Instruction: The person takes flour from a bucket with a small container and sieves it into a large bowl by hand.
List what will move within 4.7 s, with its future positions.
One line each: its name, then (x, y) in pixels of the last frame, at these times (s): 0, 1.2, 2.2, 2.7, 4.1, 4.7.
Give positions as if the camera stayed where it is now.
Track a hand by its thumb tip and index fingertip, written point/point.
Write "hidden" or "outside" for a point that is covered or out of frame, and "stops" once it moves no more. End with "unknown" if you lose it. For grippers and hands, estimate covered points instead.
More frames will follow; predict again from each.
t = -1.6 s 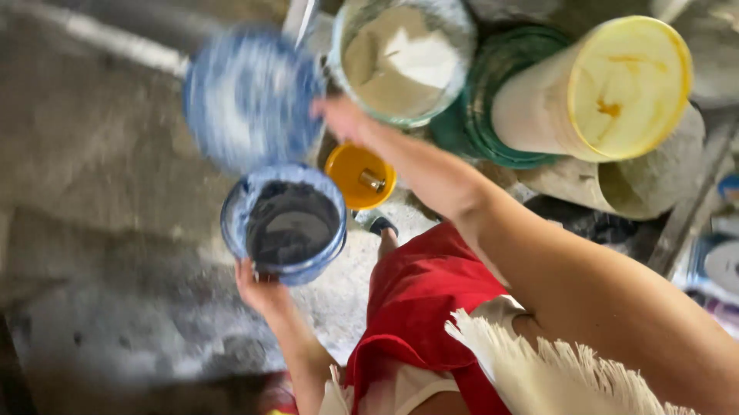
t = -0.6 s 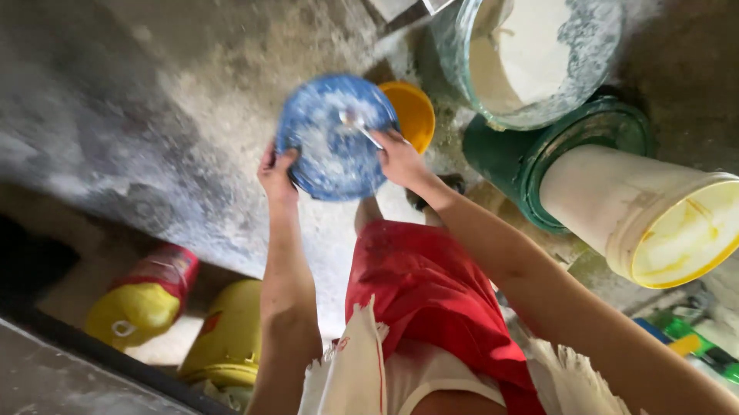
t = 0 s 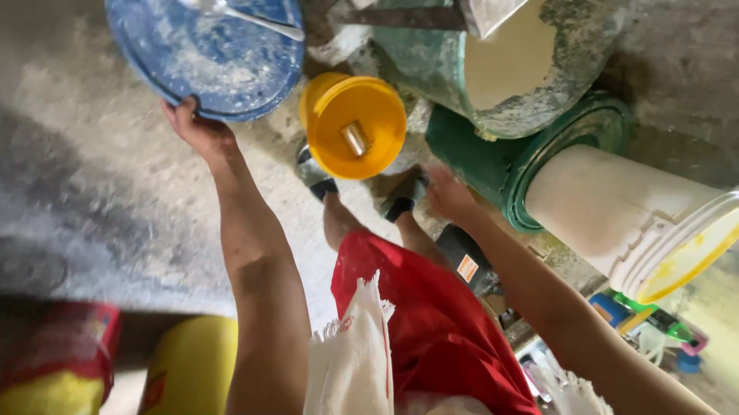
blue plastic lid: (206, 40) (283, 67) stops
small blue bucket: (214, 58) (286, 69) stops
metal spoon: (245, 16) (315, 70) stops
left hand: (194, 105)/(168, 82) (457, 317)/(441, 296) (436, 327)/(414, 304) (380, 343)/(351, 328) outside outside
right hand: (427, 188)/(424, 164) (554, 402)/(530, 384) unknown

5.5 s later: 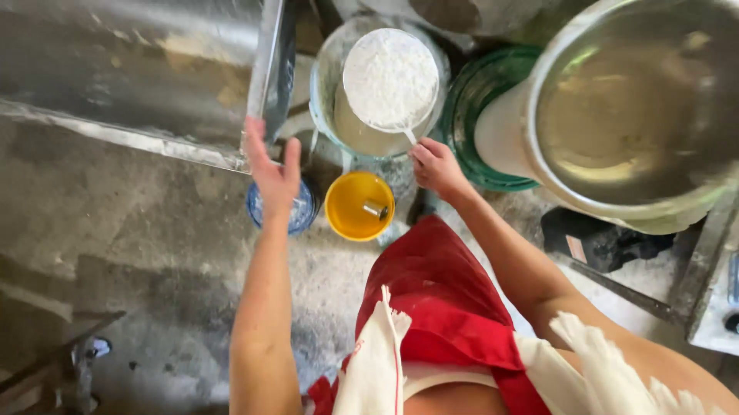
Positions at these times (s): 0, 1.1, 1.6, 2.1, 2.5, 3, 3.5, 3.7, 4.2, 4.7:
large steel bowl: (647, 106) (632, 106) (623, 103) stops
wire mesh sieve with handle: (390, 80) (646, 96) (649, 86) (659, 92) (671, 92) (650, 94) (659, 89) (665, 87) (659, 91) (653, 97)
left hand: (294, 144)/(249, 120) (526, 97)/(520, 65) (727, 27)/outside outside outside outside outside outside outside outside
right hand: (415, 146)/(416, 155) (652, 183)/(634, 163) (646, 187)/(631, 164) (660, 195)/(639, 172) (681, 193)/(657, 170) (662, 194)/(640, 171) (657, 193)/(638, 169) (662, 192)/(643, 167) (659, 197)/(640, 173) (657, 196)/(636, 173)

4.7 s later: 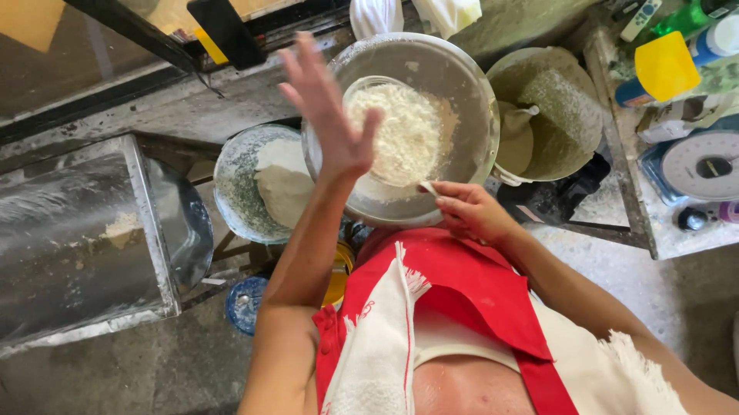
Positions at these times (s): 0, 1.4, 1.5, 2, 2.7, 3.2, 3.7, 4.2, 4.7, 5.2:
wire mesh sieve with handle: (390, 130) (400, 119) (394, 120) (400, 115) (405, 111) (407, 113) (415, 111) (420, 107) (420, 105) (405, 121)
left hand: (364, 105)/(294, 49) (344, 110)/(289, 66) (341, 110)/(287, 67) (346, 111)/(291, 68) (337, 110)/(282, 72) (341, 109)/(286, 73) (351, 114)/(317, 70) (350, 117)/(313, 80) (348, 117)/(314, 84) (348, 122)/(317, 89)
right hand: (442, 200)/(424, 186) (448, 191)/(431, 178) (447, 193)/(429, 180) (447, 189)/(429, 177) (449, 191)/(432, 177) (450, 194)/(435, 178) (458, 191)/(443, 174) (461, 188)/(445, 173) (464, 183)/(448, 168) (463, 182)/(449, 166)

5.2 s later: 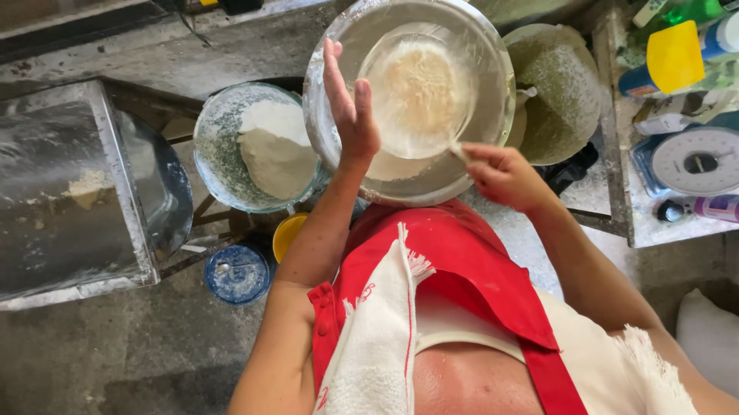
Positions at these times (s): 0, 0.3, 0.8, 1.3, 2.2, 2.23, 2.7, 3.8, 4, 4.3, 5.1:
wire mesh sieve with handle: (417, 90) (425, 84) (436, 71) (434, 71) (404, 81) (405, 77) (232, 151) (260, 170) (268, 166) (264, 152) (322, 123)
left hand: (361, 85)/(326, 44) (361, 89)/(328, 50) (358, 87)/(324, 49) (360, 86)/(324, 50) (331, 96)/(306, 77) (322, 100)/(300, 81) (141, 214)/(112, 216) (165, 232)/(105, 237) (165, 230)/(103, 233) (167, 233)/(104, 236) (258, 94)/(247, 61)
right hand: (473, 161)/(458, 142) (475, 159)/(461, 141) (473, 157)/(458, 141) (476, 152)/(460, 138) (465, 134)/(446, 126) (464, 131)/(445, 123) (308, 195)/(301, 188) (284, 177)/(288, 174) (297, 175)/(301, 174) (298, 173)/(299, 174) (380, 167)/(375, 185)

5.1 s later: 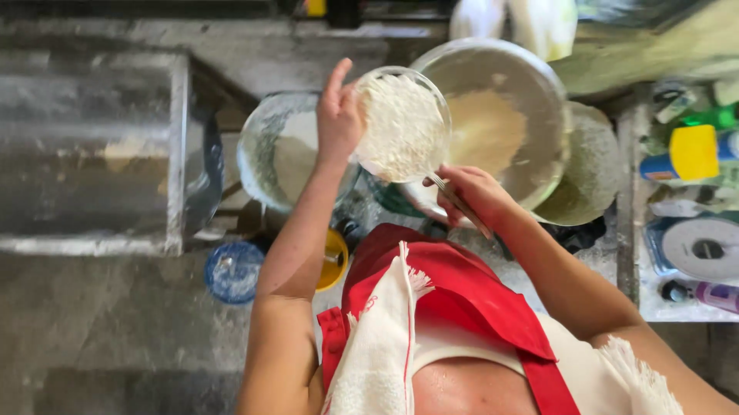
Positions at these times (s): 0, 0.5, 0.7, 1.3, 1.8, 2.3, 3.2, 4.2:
wire mesh sieve with handle: (398, 123) (488, 112) (492, 114) (488, 118) (493, 121) (491, 118) (495, 113) (506, 102)
left hand: (348, 87)/(347, 59) (463, 80)/(415, 40) (477, 80)/(427, 36) (476, 82)/(439, 28) (473, 84)/(436, 34) (465, 88)/(427, 44) (460, 91)/(424, 47) (462, 93)/(428, 52)
right hand: (440, 172)/(430, 187) (504, 159)/(510, 182) (506, 160)/(525, 187) (501, 165)/(513, 188) (509, 165)/(512, 184) (510, 163)/(511, 180) (514, 159)/(517, 176) (521, 151)/(525, 169)

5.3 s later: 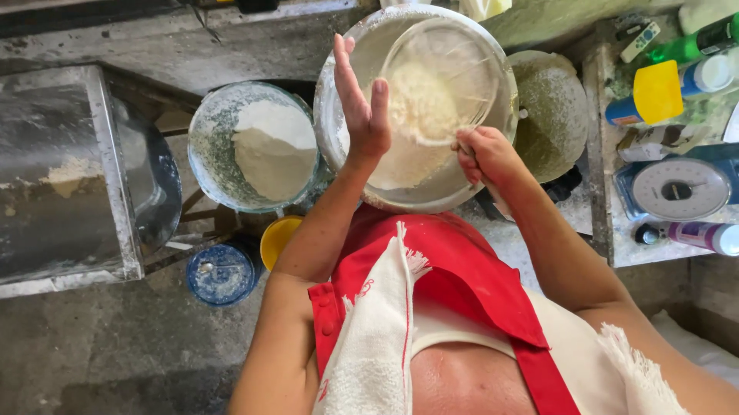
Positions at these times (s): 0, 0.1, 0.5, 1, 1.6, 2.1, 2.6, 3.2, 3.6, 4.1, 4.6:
wire mesh sieve with handle: (439, 81) (426, 92) (449, 70) (453, 67) (436, 82) (451, 77) (435, 108) (283, 134) (245, 151) (242, 155) (257, 158)
left hand: (382, 84)/(337, 40) (382, 82)/(337, 40) (381, 81)/(337, 41) (389, 92)/(342, 61) (391, 100)/(339, 76) (385, 93)/(341, 60) (365, 95)/(325, 58) (187, 160)/(147, 153) (147, 226)/(79, 233) (148, 237)/(90, 243) (150, 234)/(93, 238)
right hand: (459, 136)/(457, 154) (458, 134)/(455, 153) (464, 129)/(462, 145) (472, 124)/(472, 143) (468, 123)/(470, 141) (469, 137)/(467, 154) (450, 161)/(451, 178) (322, 177)/(329, 197) (271, 162)/(277, 169) (248, 167)/(252, 171) (274, 178)/(280, 179)

